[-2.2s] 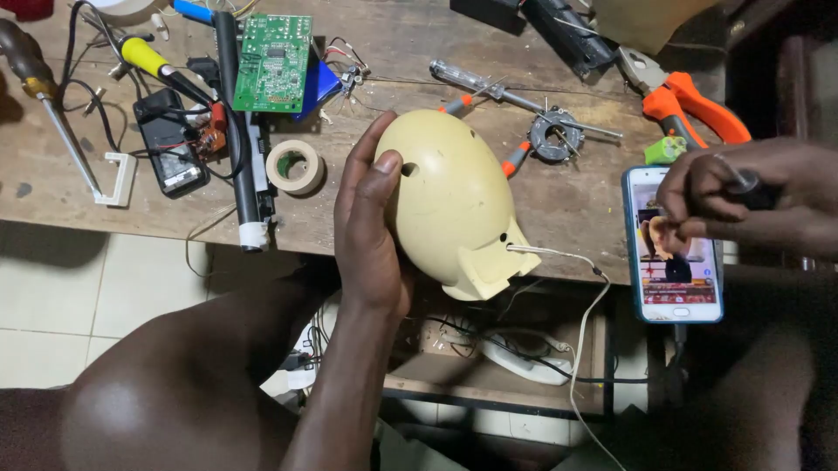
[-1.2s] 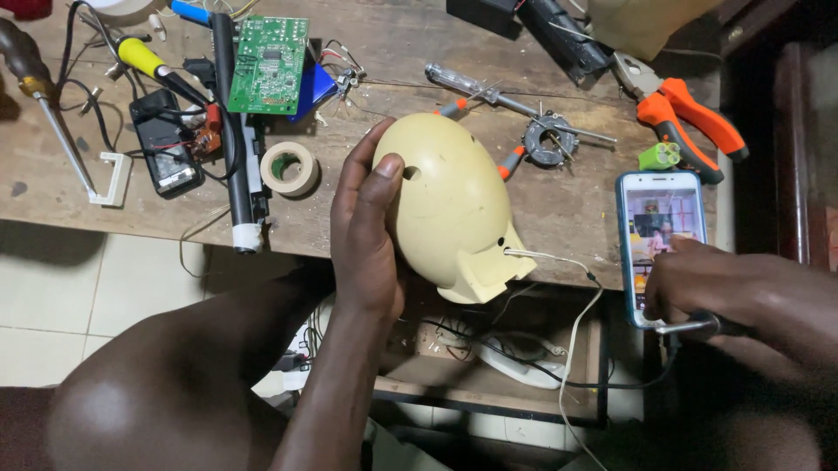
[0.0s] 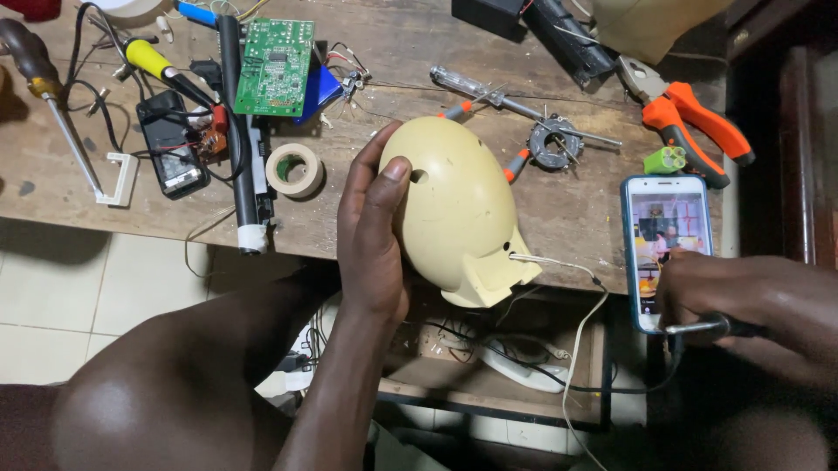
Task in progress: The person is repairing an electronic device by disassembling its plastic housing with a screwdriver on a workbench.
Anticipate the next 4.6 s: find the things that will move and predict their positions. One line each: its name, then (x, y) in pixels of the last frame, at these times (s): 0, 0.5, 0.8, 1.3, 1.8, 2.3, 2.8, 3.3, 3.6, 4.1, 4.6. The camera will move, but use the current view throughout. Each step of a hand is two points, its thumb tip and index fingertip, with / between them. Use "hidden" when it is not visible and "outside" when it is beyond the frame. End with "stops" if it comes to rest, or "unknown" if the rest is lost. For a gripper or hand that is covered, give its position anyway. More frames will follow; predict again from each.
black-handled screwdriver: (723, 326) (720, 325) (722, 322) (770, 299) (820, 276) (825, 266) (817, 236) (808, 200) (791, 202) (789, 227) (791, 257)
right hand: (687, 336)/(700, 356) (693, 336)/(703, 352) (693, 331)/(705, 347) (764, 265)/(816, 279) (754, 321)/(789, 307) (751, 307)/(760, 303) (773, 234)/(831, 241) (727, 220)/(780, 234) (717, 228)/(763, 234) (740, 266)/(773, 266) (736, 305)/(793, 300)

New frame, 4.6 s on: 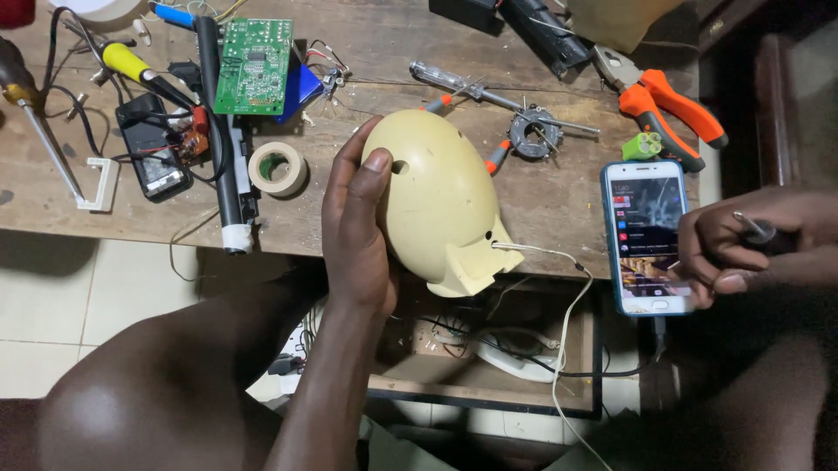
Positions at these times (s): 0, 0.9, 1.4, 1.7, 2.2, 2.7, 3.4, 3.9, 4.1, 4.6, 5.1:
black-handled screwdriver: (762, 234) (757, 205) (768, 193) (773, 195) (775, 189) (809, 184) (802, 297) (804, 297) (823, 281) (801, 274) (819, 273)
right hand: (713, 284)/(766, 276) (698, 250)/(744, 242) (702, 227)/(748, 227) (703, 228)/(759, 230) (703, 224)/(757, 225) (721, 217)/(784, 222) (719, 296)/(764, 326) (720, 299)/(772, 327) (726, 284)/(776, 307) (713, 281)/(765, 305) (731, 278)/(785, 299)

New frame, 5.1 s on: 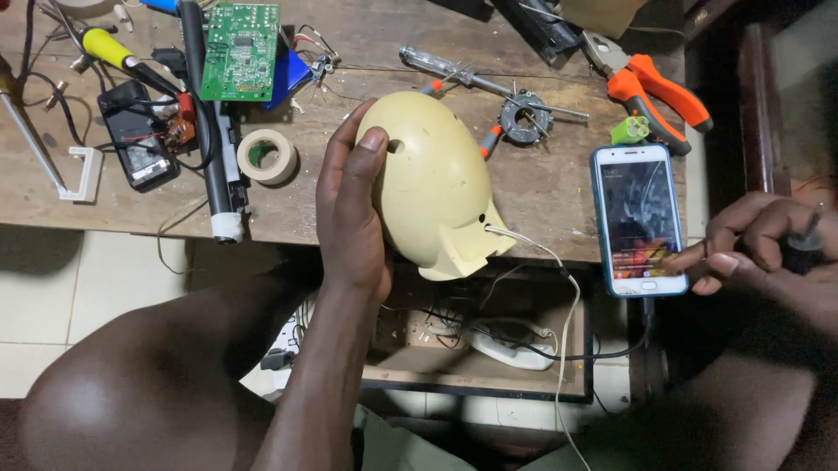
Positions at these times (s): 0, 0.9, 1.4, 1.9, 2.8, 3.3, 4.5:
cream egg-shaped plastic housing: (431, 183) (432, 193) (435, 184) (440, 184) (435, 203) (454, 208) (437, 211)
black-handled screwdriver: (801, 249) (765, 108) (709, 155) (774, 169) (758, 128) (731, 169) (600, 134)
left hand: (373, 140)/(372, 105) (370, 150)/(375, 102) (381, 137)/(380, 95) (396, 134)/(384, 103) (386, 165)/(386, 99) (416, 170)/(422, 106) (413, 169)/(419, 115)
right hand: (717, 257)/(769, 275) (634, 135)/(720, 160) (638, 174)/(670, 195) (695, 181)/(728, 184) (669, 147)/(735, 177) (667, 183)/(699, 190) (494, 178)/(571, 173)

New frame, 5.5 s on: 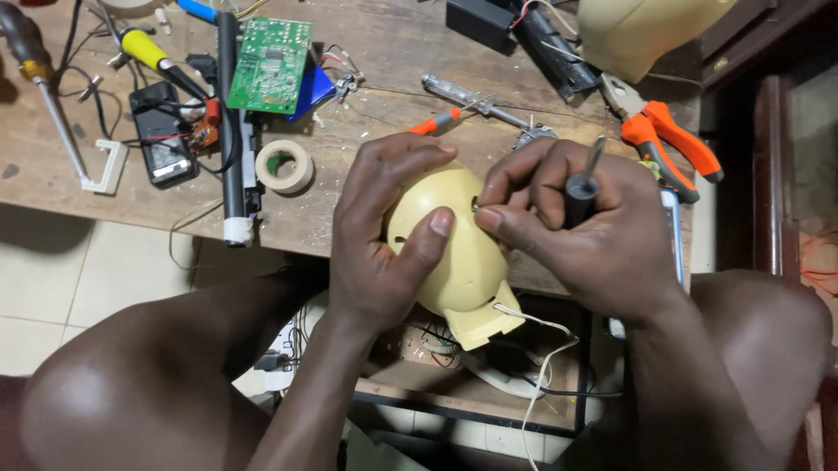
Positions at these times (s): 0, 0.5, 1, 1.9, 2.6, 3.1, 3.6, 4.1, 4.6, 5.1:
cream egg-shaped plastic housing: (454, 250) (452, 246) (451, 250) (450, 245) (456, 250) (454, 252) (452, 252) (448, 252) (436, 244) (432, 244)
black-handled screwdriver: (581, 191) (556, 198) (565, 197) (612, 160) (592, 159) (589, 164) (572, 159) (619, 141) (591, 178) (544, 200)
small metal screw: (477, 207) (457, 188) (455, 192) hidden (459, 189) (456, 194) (449, 190) (483, 165) (462, 180) (442, 185)
left hand: (444, 211)/(453, 157) (445, 202)/(450, 182) (447, 202)/(448, 188) (431, 191)/(436, 179) (445, 201)/(450, 191) (447, 204)/(451, 195) (445, 201)/(444, 182) (438, 202)/(433, 147) (424, 192)/(415, 151) (426, 190)/(417, 152)
right hand: (484, 215)/(553, 228) (466, 192)/(523, 221) (468, 193)/(525, 224) (577, 166)/(624, 138) (550, 172)/(646, 125) (540, 182)/(632, 137) (544, 183)/(605, 137) (586, 158)/(672, 104) (545, 194)/(635, 150) (506, 213)/(566, 188)

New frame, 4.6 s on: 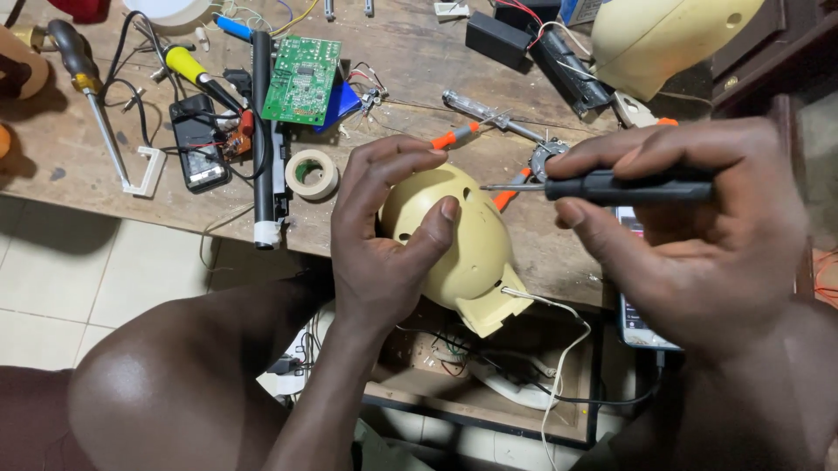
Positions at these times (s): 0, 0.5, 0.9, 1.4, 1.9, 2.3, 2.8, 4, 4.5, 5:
cream egg-shaped plastic housing: (458, 247) (455, 247) (458, 251) (461, 252) (464, 256) (462, 255) (469, 255) (454, 241) (475, 235) (435, 223)
black-handled screwdriver: (605, 188) (561, 207) (534, 225) (526, 231) (527, 229) (523, 232) (492, 207) (521, 219) (576, 198) (539, 210)
small metal screw: (484, 188) (466, 193) hidden hidden hidden hidden hidden hidden hidden hidden
left hand: (449, 199)/(441, 161) (451, 197)/(442, 162) (459, 202)/(446, 168) (467, 207)/(451, 171) (472, 213)/(455, 175) (470, 214)/(457, 176) (459, 208)/(461, 179) (421, 189)/(403, 139) (493, 230)/(453, 148) (470, 258)/(398, 144)
right hand: (561, 202)/(646, 163) (525, 219)/(582, 197) (499, 236)/(525, 215) (501, 239)/(500, 227) (492, 232)/(507, 218) (499, 234)/(498, 219) (493, 228)/(493, 196) (490, 210)/(531, 192) (543, 186)/(591, 170) (525, 211)/(553, 200)

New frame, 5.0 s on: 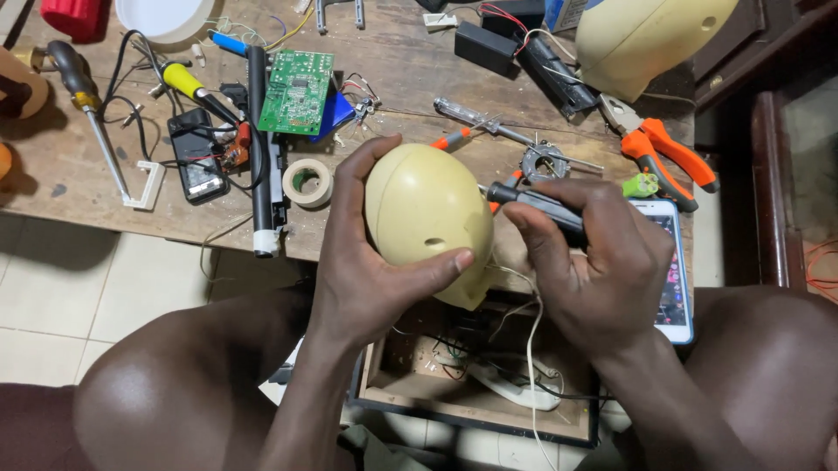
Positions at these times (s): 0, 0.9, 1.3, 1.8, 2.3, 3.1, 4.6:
cream egg-shaped plastic housing: (431, 221) (418, 210) (425, 213) (429, 221) (416, 217) (419, 207) (430, 224)
black-handled screwdriver: (530, 207) (496, 211) (513, 225) (494, 233) (492, 244) (505, 238) (498, 242)
left hand: (465, 254)/(394, 147) (457, 259)/(388, 158) (449, 262)/(417, 168) (473, 241)/(445, 185) (450, 222)/(448, 200) (471, 231)/(458, 213) (449, 227)/(453, 179)
right hand: (517, 208)/(544, 197) (518, 208)/(535, 252) (498, 232)/(513, 213) (517, 210)/(513, 230) (473, 245)/(480, 221) (486, 249)/(487, 217) (483, 242)/(494, 221)

